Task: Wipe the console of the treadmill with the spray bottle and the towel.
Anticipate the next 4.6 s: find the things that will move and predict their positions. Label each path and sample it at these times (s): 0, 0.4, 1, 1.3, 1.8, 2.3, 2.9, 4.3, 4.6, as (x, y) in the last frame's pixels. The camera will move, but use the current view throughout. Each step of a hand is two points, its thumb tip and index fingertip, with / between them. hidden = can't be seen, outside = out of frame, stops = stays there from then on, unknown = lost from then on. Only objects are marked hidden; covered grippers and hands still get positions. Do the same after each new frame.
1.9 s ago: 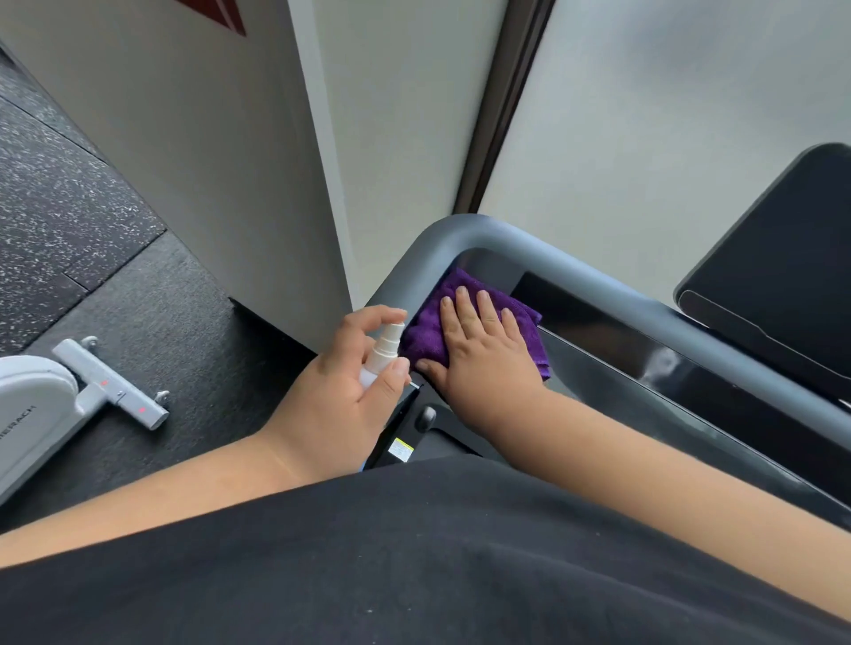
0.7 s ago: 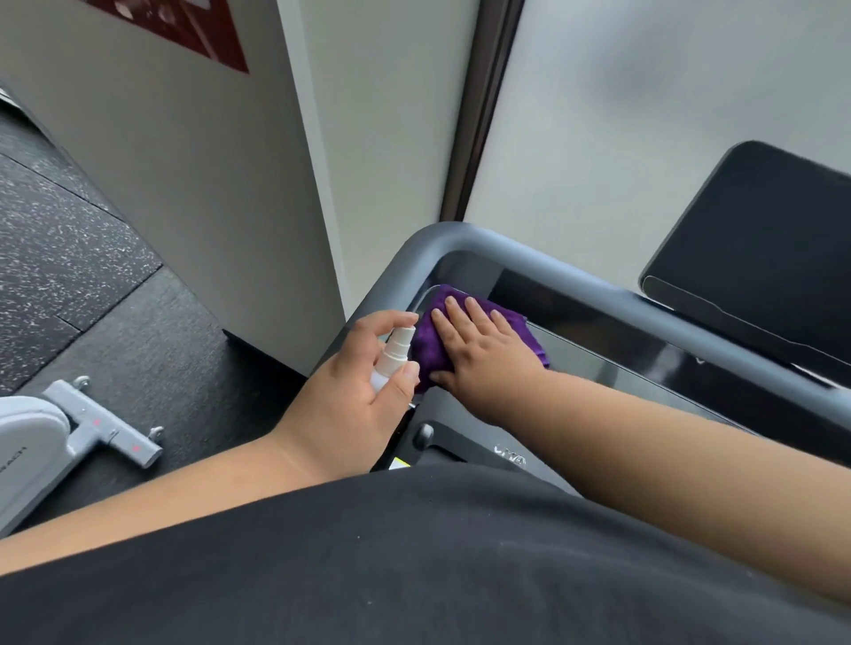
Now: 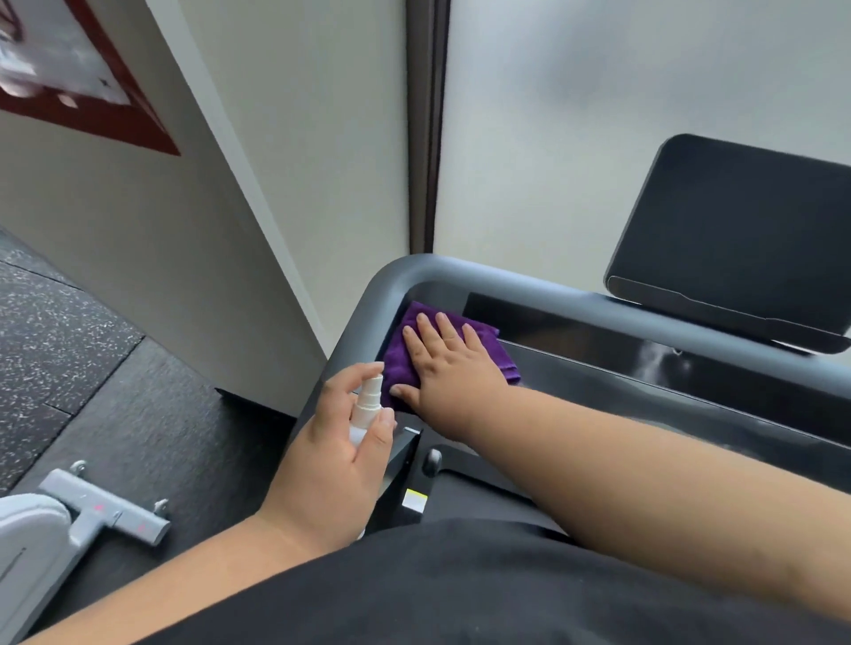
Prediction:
small white spray bottle: (363, 422) (359, 416) (475, 403) (527, 416) (629, 439) (803, 503) outside outside outside
purple towel: (443, 351) (463, 369) (623, 414) (582, 393) (739, 455) outside outside outside (832, 493)
left hand: (390, 415)/(387, 375) (390, 411)/(385, 370) (498, 416)/(509, 368) (551, 426)/(564, 380) (650, 453)/(666, 403) (825, 522)/(849, 473) outside outside outside
right hand: (392, 381)/(408, 322) (420, 390)/(424, 337) (598, 414)/(586, 375) (526, 402)/(533, 357) (683, 443)/(692, 400) (820, 496)/(809, 446) (845, 515)/(841, 452) outside (765, 519)/(780, 435)

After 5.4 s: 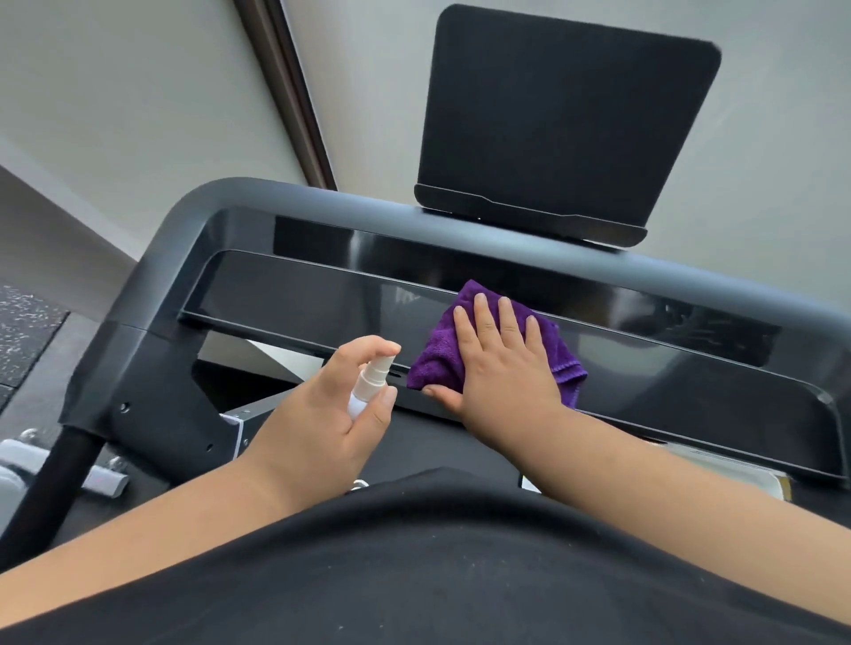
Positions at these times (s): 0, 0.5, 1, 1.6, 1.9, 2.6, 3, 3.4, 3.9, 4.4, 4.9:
small white spray bottle: (364, 395) (164, 371) (141, 367) (119, 351) (138, 341) (229, 281) (249, 283) (358, 308) (509, 339) (651, 379) (671, 394)
purple towel: (495, 347) (335, 306) (259, 288) (256, 282) (336, 338) (253, 393) (281, 394) (364, 416) (519, 444) (666, 490) (739, 496)
left hand: (389, 397)/(399, 350) (194, 370)/(201, 324) (168, 366)/(177, 320) (145, 350)/(147, 304) (162, 337)/(165, 295) (246, 283)/(246, 249) (267, 285)/(270, 248) (369, 313)/(380, 278) (523, 350)/(539, 313) (668, 396)/(685, 359) (692, 409)/(710, 371)
right hand: (423, 379)/(461, 302) (266, 344)/(305, 268) (212, 326)/(220, 264) (195, 312)/(216, 258) (297, 388)/(293, 329) (224, 412)/(268, 351) (253, 410)/(296, 361) (340, 425)/(373, 381) (516, 449)/(511, 414) (691, 500)/(637, 450) (736, 513)/(733, 449)

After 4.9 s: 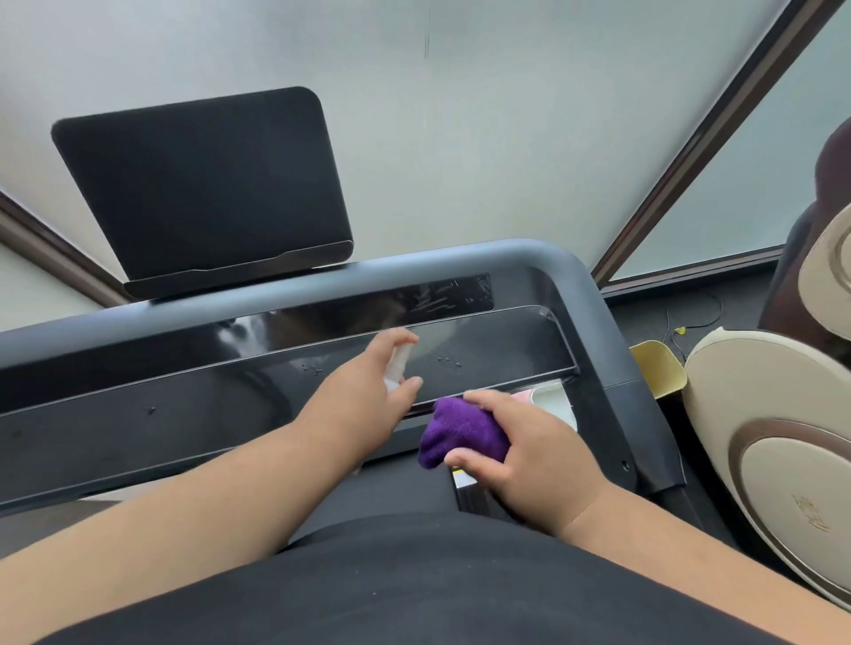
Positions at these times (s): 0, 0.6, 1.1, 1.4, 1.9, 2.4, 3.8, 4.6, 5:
small white spray bottle: (395, 372) (307, 448) (309, 431) (333, 429) (337, 432) (308, 446) outside outside outside
purple towel: (461, 432) (420, 369) (496, 346) (436, 360) (445, 360) (499, 344) (240, 420) (91, 452) outside
left hand: (417, 376)/(415, 339) (348, 456)/(329, 392) (344, 430)/(330, 373) (359, 428)/(353, 383) (361, 430)/(365, 386) (343, 444)/(336, 398) outside outside outside
right hand: (447, 451)/(460, 393) (365, 388)/(367, 344) (458, 359)/(459, 317) (382, 387)/(386, 341) (383, 386)/(389, 334) (445, 374)/(451, 320) (194, 491)/(203, 387) (42, 530)/(56, 421) outside

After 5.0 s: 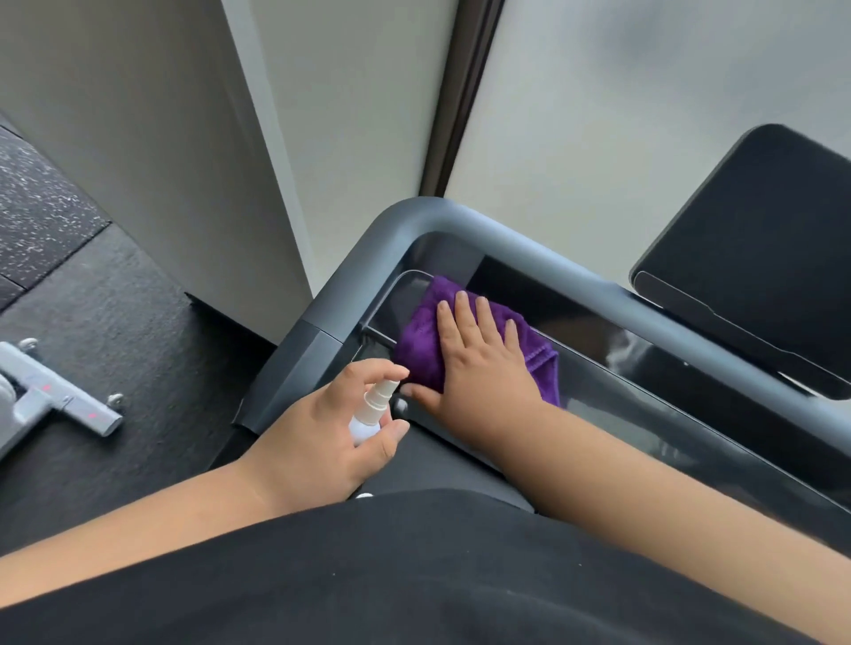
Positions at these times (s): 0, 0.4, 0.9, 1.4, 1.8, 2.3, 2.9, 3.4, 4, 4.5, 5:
small white spray bottle: (366, 420) (358, 406) (355, 409) (361, 430) (380, 440) (295, 456) (156, 520) (203, 493) (245, 463) (221, 472) (226, 447)
purple towel: (472, 340) (452, 323) (440, 322) (439, 334) (546, 393) (452, 290) (286, 363) (416, 221) (435, 224) (397, 247) (318, 342)
left hand: (404, 432)/(409, 373) (396, 412)/(398, 356) (392, 414)/(391, 356) (401, 434)/(403, 383) (420, 446)/(422, 393) (342, 451)/(332, 394) (216, 484)/(169, 444) (252, 474)/(211, 416) (292, 442)/(262, 387) (267, 447)/(232, 391) (266, 422)/(238, 367)
right hand: (401, 382)/(447, 297) (384, 356)/(425, 275) (383, 356)/(410, 282) (390, 361)/(403, 293) (498, 405)/(526, 348) (453, 309)/(444, 262) (246, 443)/(233, 371) (370, 246)/(383, 202) (425, 268)/(428, 204) (386, 305)/(348, 242) (340, 389)/(279, 346)

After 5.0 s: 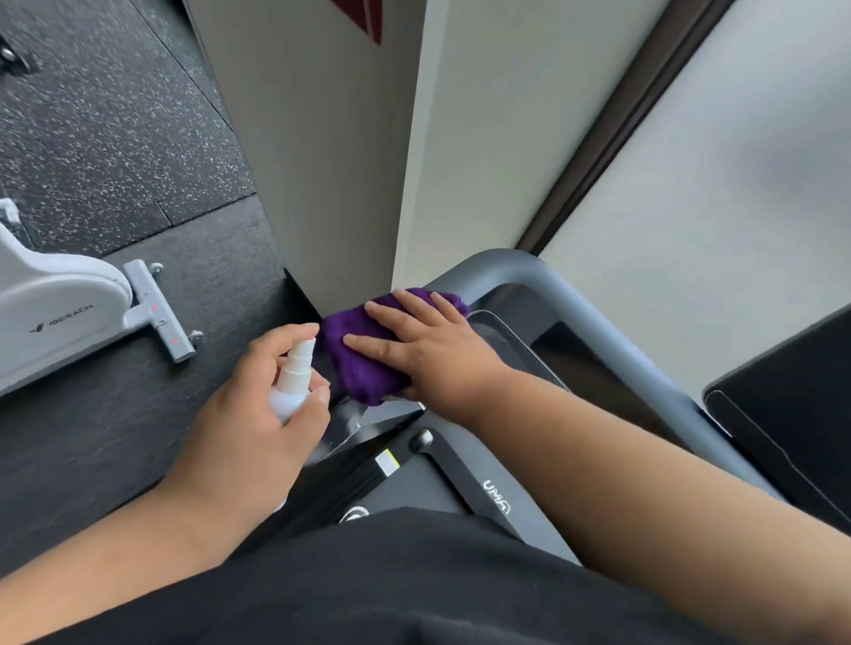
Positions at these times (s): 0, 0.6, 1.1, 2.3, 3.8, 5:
small white spray bottle: (289, 394) (342, 408) (360, 352) (565, 301) (240, 395) (323, 363)
purple towel: (383, 342) (549, 302) (456, 369) (560, 441) (381, 335) (423, 304)
left hand: (323, 388)/(323, 334) (373, 406)/(378, 353) (366, 366)/(373, 324) (557, 303)/(578, 278) (281, 388)/(268, 340) (358, 373)/(368, 320)
right hand: (386, 391)/(351, 334) (537, 328)/(552, 276) (449, 404)/(453, 343) (551, 471)/(555, 410) (341, 369)/(347, 324) (397, 345)/(389, 291)

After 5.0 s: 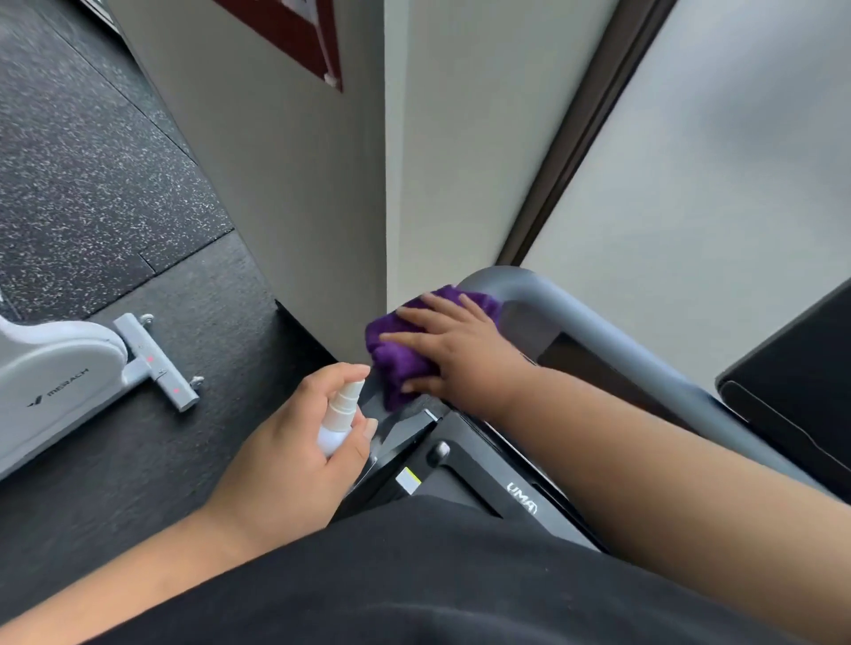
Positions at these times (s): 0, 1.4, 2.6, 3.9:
small white spray bottle: (334, 430) (436, 418) (810, 502) outside
purple towel: (423, 338) (579, 326) (754, 589) outside
left hand: (370, 429)/(374, 380) (465, 428)/(489, 373) (819, 516)/outside outside
right hand: (404, 384)/(387, 329) (553, 340)/(575, 285) (733, 626)/(747, 562) outside/(800, 620)

